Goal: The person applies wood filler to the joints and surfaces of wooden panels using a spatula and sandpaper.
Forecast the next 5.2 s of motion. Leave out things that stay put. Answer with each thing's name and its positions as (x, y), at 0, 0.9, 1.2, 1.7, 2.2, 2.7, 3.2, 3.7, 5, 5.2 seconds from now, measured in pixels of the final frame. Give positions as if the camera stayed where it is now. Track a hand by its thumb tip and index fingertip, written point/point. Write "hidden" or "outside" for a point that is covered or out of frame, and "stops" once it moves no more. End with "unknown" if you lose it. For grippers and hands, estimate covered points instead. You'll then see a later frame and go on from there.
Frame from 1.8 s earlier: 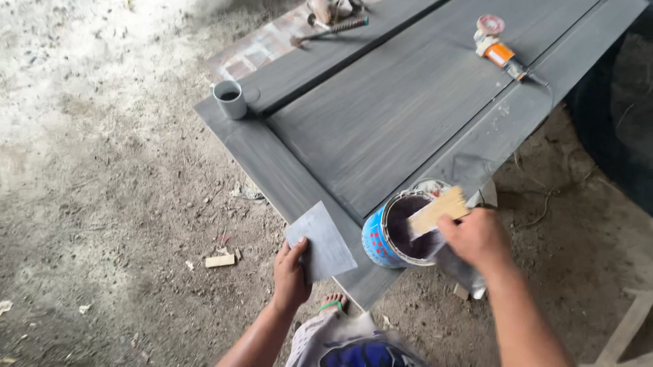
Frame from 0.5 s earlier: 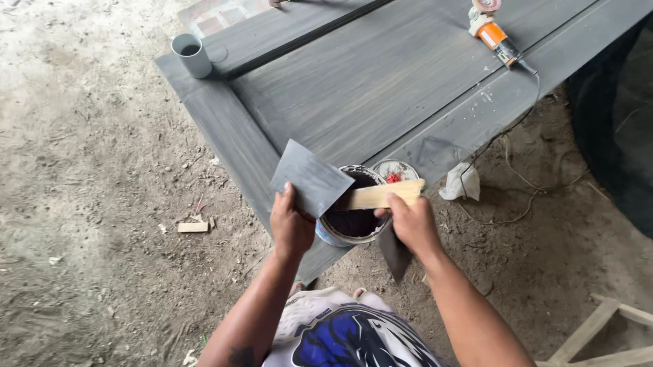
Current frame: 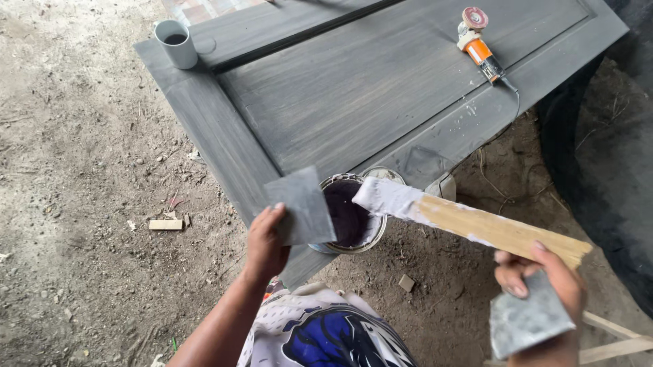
large square metal mixing plate: (301, 207) (344, 209) (341, 207) (279, 205) (301, 251) (336, 303) (334, 311) (426, 274) outside outside
small metal putty scraper: (529, 318) hidden hidden (423, 282) (447, 265) (396, 195) (394, 196) (503, 300) outside outside
flat wooden stirring stick: (474, 223) (461, 274) (481, 269) (385, 217) (380, 205) (380, 205) (380, 205) (380, 205) hidden hidden
left hand: (279, 205)/(286, 208) (326, 197)/(343, 202) (319, 199)/(338, 200) (251, 206)/(262, 201) (274, 255)/(286, 238) (310, 315)/(316, 295) (309, 325)/(316, 309) (407, 290)/(406, 262) outside outside
right hand: (538, 245)/(519, 247) (528, 340)/(509, 295) (571, 327)/(546, 295) (412, 234)/(408, 237) (456, 263)/(446, 255) (402, 197)/(396, 194) (398, 201)/(395, 203) (513, 313)/(508, 298) outside outside

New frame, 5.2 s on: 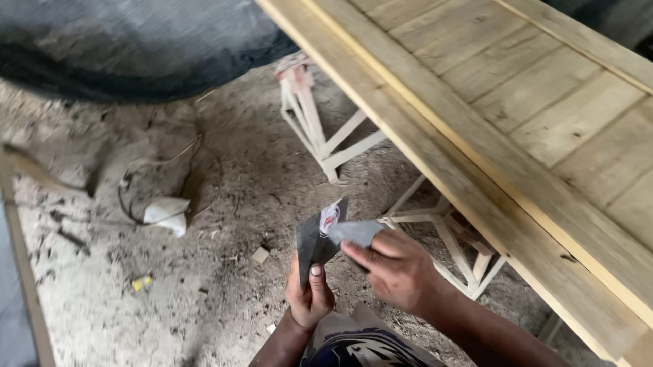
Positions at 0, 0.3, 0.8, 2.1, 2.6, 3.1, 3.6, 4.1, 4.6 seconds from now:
large square metal mixing plate: (319, 236) (375, 196) (412, 158) (474, 182) (555, 225) (649, 280) outside outside outside
small metal putty scraper: (356, 234) (423, 199) (441, 166) (490, 208) (574, 267) outside outside outside outside
left hand: (315, 266)/(312, 238) (365, 224)/(365, 200) (391, 177)/(391, 156) (452, 182)/(470, 170) (527, 229)/(543, 214) (619, 281)/(632, 262) (644, 269)/(652, 252) outside outside
right hand: (371, 252)/(348, 238) (428, 222)/(415, 198) (438, 184)/(435, 161) (476, 220)/(484, 189) (563, 280)/(565, 252) outside outside outside outside

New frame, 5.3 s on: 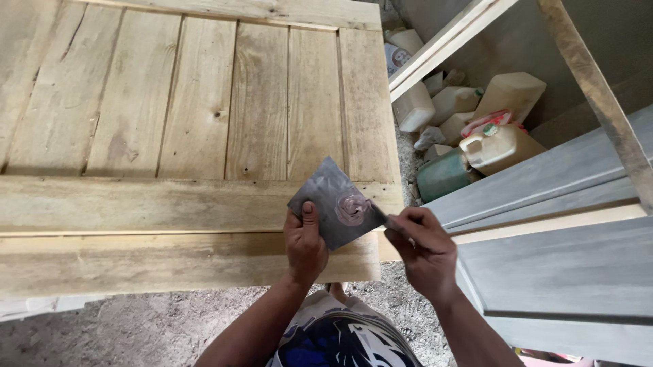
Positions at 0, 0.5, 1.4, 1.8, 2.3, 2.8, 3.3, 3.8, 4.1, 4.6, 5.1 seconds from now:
large square metal mixing plate: (337, 204) (348, 228) (337, 202) (295, 194) (293, 189) (297, 187) (290, 187) (357, 216) (385, 201) (393, 197) (350, 257)
small metal putty scraper: (386, 218) (407, 236) (372, 235) (370, 191) (360, 187) (361, 192) (368, 172) (416, 175) (430, 174) (433, 173) (369, 191)
left hand: (308, 207)/(317, 197) (319, 211)/(336, 203) (325, 206)/(332, 197) (280, 194)/(279, 187) (281, 190)/(282, 187) (284, 187)/(289, 181) (278, 190)/(279, 182) (345, 225)/(339, 212) (380, 213)/(371, 205) (385, 198)/(374, 194) (346, 267)/(341, 266)
right hand: (388, 236)/(388, 219) (405, 211)/(400, 180) (377, 254)/(364, 246) (377, 188)/(369, 184) (363, 198)/(358, 190) (366, 203)/(357, 197) (384, 184)/(370, 187) (421, 185)/(412, 188) (439, 181)/(429, 168) (443, 180)/(438, 191) (380, 184)/(365, 190)

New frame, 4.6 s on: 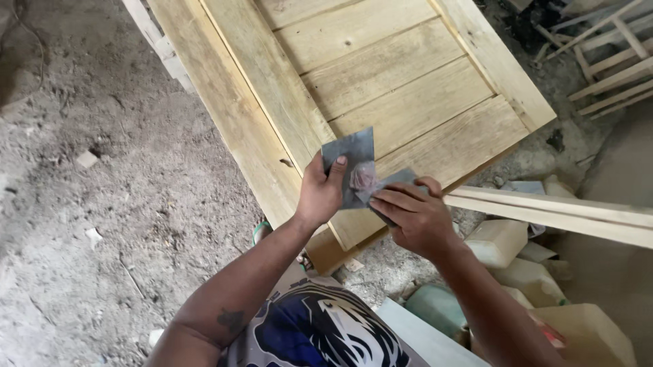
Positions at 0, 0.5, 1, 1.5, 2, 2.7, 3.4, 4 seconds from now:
large square metal mixing plate: (349, 168) (279, 175) (281, 187) (274, 197) (263, 208) (270, 205) (265, 208) (284, 205)
small metal putty scraper: (393, 191) (356, 179) (386, 206) (376, 196) (372, 204) (375, 218) (395, 213) (386, 169)
left hand: (341, 156)/(342, 151) (267, 173)/(268, 171) (270, 185)/(270, 181) (263, 194)/(266, 192) (249, 206)/(251, 204) (256, 203)/(258, 201) (250, 208)/(252, 202) (265, 202)/(269, 192)
right hand: (393, 208)/(378, 204) (368, 186)/(354, 174) (392, 225)/(375, 218) (393, 199)/(375, 192) (377, 218)/(360, 211) (380, 233)/(364, 223) (405, 232)/(388, 226) (398, 174)/(391, 165)

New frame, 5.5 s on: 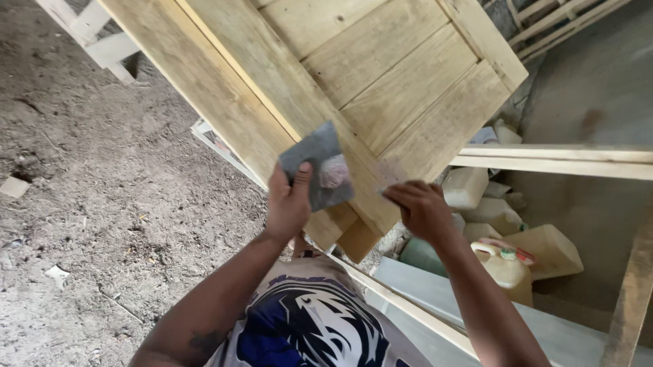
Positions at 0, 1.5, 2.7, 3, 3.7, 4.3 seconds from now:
large square metal mixing plate: (317, 168) (279, 193) (293, 212) (270, 212) (249, 164) (248, 196)
small metal putty scraper: (392, 193) (417, 185) (368, 215) (322, 234) (342, 168) (344, 137)
left hand: (306, 167)/(306, 160) (268, 194)/(268, 191) (278, 214)/(278, 203) (251, 212)/(253, 204) (232, 170)/(235, 173) (233, 197)/(233, 195)
right hand: (398, 201)/(383, 192) (424, 194)/(410, 183) (371, 226)/(369, 211) (339, 251)/(323, 235) (347, 172)/(325, 171) (352, 148)/(336, 140)

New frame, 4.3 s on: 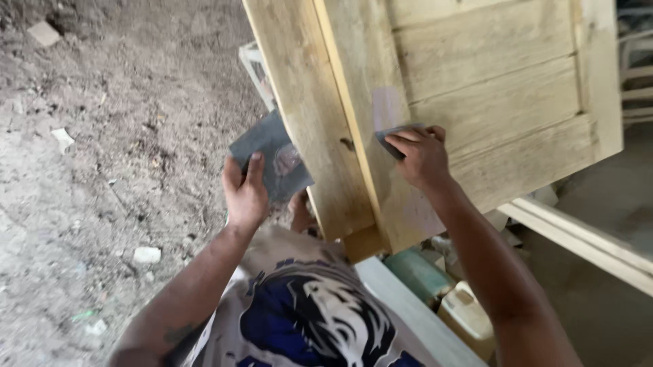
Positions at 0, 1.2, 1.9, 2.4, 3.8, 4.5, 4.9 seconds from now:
large square metal mixing plate: (271, 161) (237, 171) (277, 180) (214, 199) (185, 149) (175, 166) (201, 114)
small metal putty scraper: (398, 139) (387, 119) (424, 228) (405, 223) (362, 20) (392, 145) outside
left hand: (255, 157)/(256, 154) (220, 169)/(219, 160) (263, 171)/(267, 161) (196, 198)/(200, 184) (165, 151)/(172, 144) (148, 170)/(147, 163) (183, 118)/(186, 103)
right hand: (401, 154)/(388, 139) (386, 121)/(383, 119) (426, 237)/(410, 225) (407, 244)/(392, 226) (376, 25)/(357, 16) (404, 156)/(385, 148) (376, 4)/outside

